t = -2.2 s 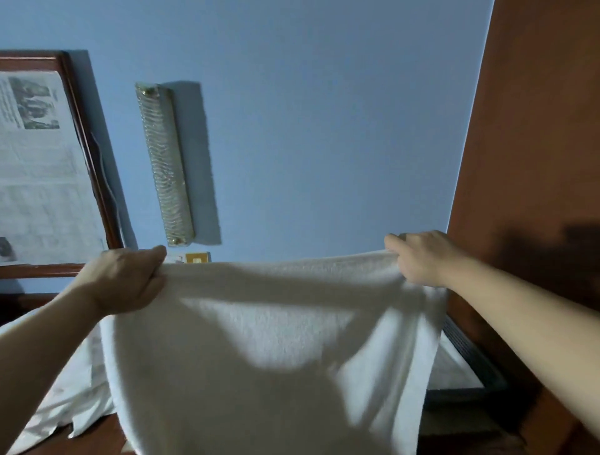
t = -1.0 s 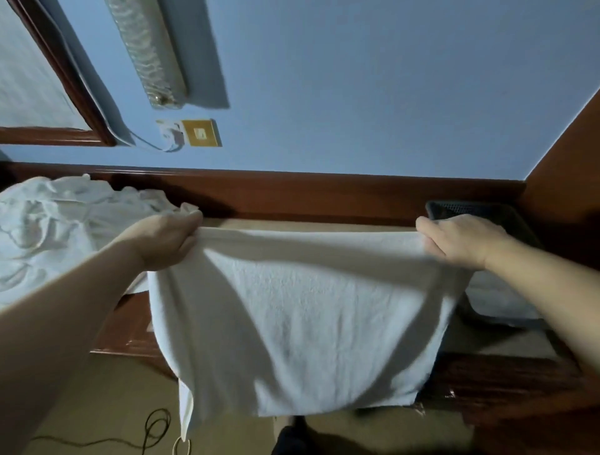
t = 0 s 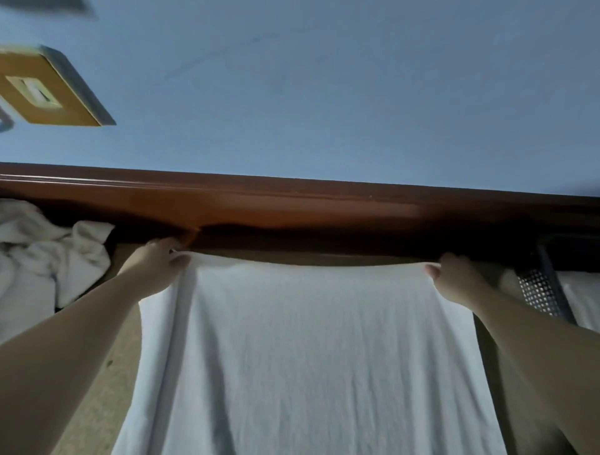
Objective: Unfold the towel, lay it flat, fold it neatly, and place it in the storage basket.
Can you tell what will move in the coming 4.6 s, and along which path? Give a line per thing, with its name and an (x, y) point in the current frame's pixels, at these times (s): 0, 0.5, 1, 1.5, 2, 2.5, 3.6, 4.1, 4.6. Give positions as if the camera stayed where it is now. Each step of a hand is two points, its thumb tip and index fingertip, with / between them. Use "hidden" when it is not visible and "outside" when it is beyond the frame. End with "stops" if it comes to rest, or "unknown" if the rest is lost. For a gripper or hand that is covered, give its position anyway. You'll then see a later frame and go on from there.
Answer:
white towel with gold hotel lettering: (309, 375) (311, 358) (325, 381) (302, 390) (221, 420) (218, 402) (242, 424) (258, 401) (290, 382)
left hand: (187, 258)/(183, 253) (198, 237)/(182, 240) (150, 398)/(135, 415) (160, 445)/(127, 451) (52, 450)/outside outside outside (116, 376)/(90, 386) (105, 341)/(92, 347)
right hand: (428, 261)/(444, 266) (416, 242)/(433, 250) (428, 263)/(452, 249) (197, 367)/(172, 357) (149, 330)/(133, 333) (140, 268)/(130, 272) (158, 304)/(167, 268) (426, 365)/(440, 354) (455, 308)/(471, 311)

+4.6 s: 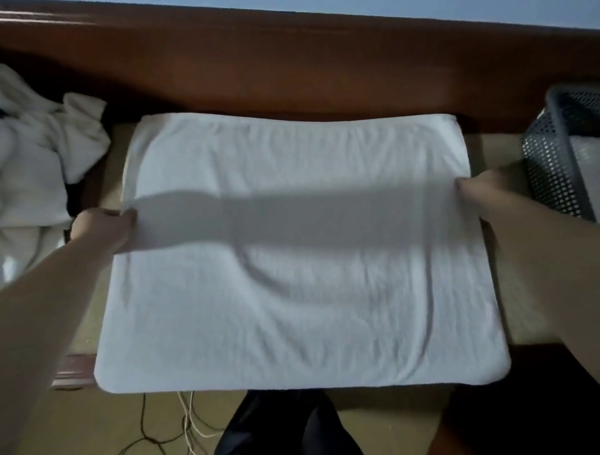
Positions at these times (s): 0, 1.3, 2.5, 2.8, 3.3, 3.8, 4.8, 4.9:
white towel with gold hotel lettering: (300, 246) (306, 263) (263, 247) (287, 248) (295, 274) (335, 292) (351, 280) (351, 281)
left hand: (120, 208)/(107, 218) (129, 292)/(120, 312) (141, 168)/(136, 172) (162, 148)/(156, 144) (186, 86)/(181, 73) (283, 105)/(280, 95) (331, 206)/(369, 222) (330, 206)/(353, 217)
right hand: (458, 177)/(472, 183) (313, 338)/(316, 331) (136, 289)/(147, 278) (152, 328)/(164, 313) (219, 379)/(225, 362) (304, 414)/(299, 400) (337, 409)/(325, 409) (338, 408)/(326, 408)

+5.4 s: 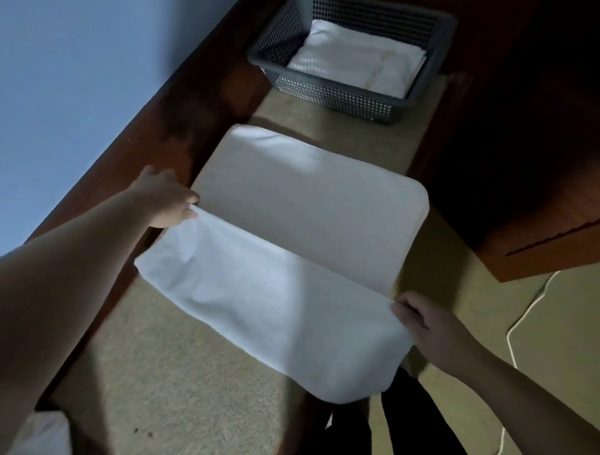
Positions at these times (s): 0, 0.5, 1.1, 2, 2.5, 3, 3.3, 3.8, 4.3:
white towel with gold hotel lettering: (295, 255) (289, 262) (295, 257) (286, 254) (287, 249) (286, 245) (288, 242) (289, 242) (284, 240)
left hand: (195, 210)/(193, 205) (163, 207)/(159, 206) (210, 235)/(228, 208) (187, 202)/(191, 197) (180, 190)/(186, 191) (180, 190)/(182, 191) (180, 185)/(182, 186) (240, 253)/(217, 228) (179, 267)/(149, 260)
right hand: (393, 306)/(394, 316) (398, 311)/(399, 314) (400, 307)/(405, 313) (406, 306)/(420, 313) (418, 299)/(426, 308) (419, 290)/(424, 299) (420, 285)/(424, 293) (355, 318)/(347, 282) (285, 371)/(269, 340)

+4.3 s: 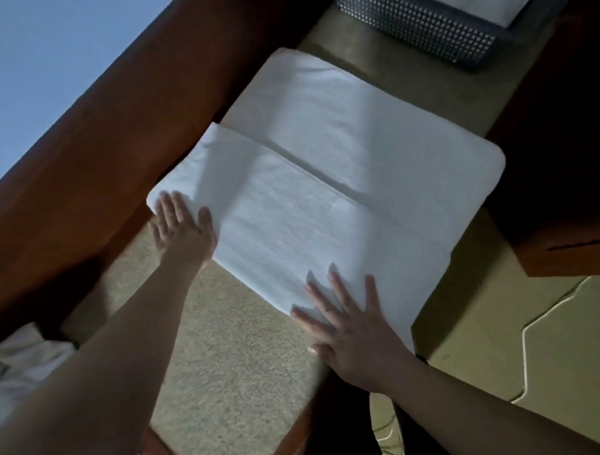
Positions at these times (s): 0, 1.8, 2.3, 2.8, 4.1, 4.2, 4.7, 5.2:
white towel with gold hotel lettering: (328, 197) (360, 205) (332, 229) (308, 248) (307, 253) (306, 254) (301, 255) (314, 262)
right hand: (315, 341)/(300, 305) (483, 192)/(497, 180) (461, 254)/(468, 239) (388, 349)/(378, 347) (389, 409)/(374, 394) (392, 405)/(376, 388) (445, 295)/(446, 273) (421, 255)/(422, 267)

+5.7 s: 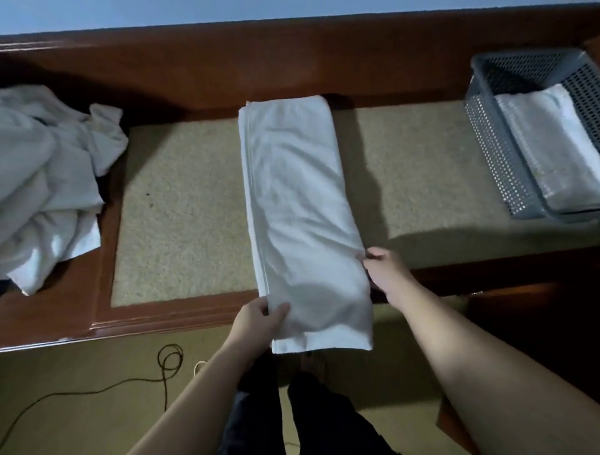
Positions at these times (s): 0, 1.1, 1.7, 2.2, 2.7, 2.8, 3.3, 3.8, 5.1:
white towel with gold hotel lettering: (302, 220) (304, 223) (307, 230) (307, 239) (310, 250) (311, 253) (308, 233) (297, 180) (296, 161)
left hand: (286, 303)/(284, 309) (276, 304)/(263, 312) (275, 296)/(264, 308) (301, 331)/(287, 332) (302, 372)/(297, 345) (298, 363)/(284, 336) (247, 350)/(270, 292) (251, 210)/(248, 212) (255, 104)/(234, 108)
right hand: (355, 257)/(352, 258) (365, 282)/(363, 289) (366, 300)/(365, 307) (356, 314)/(356, 317) (362, 332)/(365, 310) (372, 335)/(381, 292) (410, 317)/(376, 267) (355, 199)/(355, 193) (322, 101)/(330, 96)

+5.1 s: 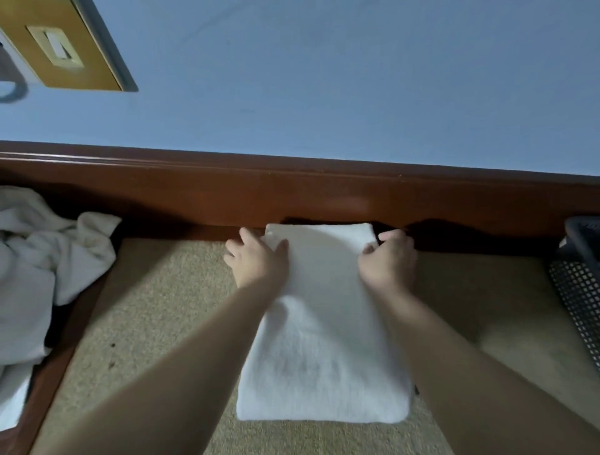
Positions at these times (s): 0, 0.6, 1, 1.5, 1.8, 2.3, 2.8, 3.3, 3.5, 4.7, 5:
white towel with gold hotel lettering: (324, 321) (324, 318) (325, 309) (323, 307) (324, 315) (323, 314) outside (394, 441) (366, 385) (512, 449) outside
left hand: (283, 240)/(256, 239) (318, 267)/(297, 237) (317, 345)/(296, 301) (317, 342)/(295, 300) (299, 443)/(292, 362) (249, 419)/(263, 365) outside (313, 331)/(299, 319) (307, 277)/(296, 270) (443, 417)/(427, 444) outside
right hand: (369, 246)/(378, 240) (325, 267)/(341, 238) (330, 356)/(341, 318) (327, 357)/(341, 315) (360, 434)/(360, 370) (397, 427)/(379, 384) outside (461, 325)/(455, 285) (415, 275)/(420, 254) (572, 384)/(566, 411) outside

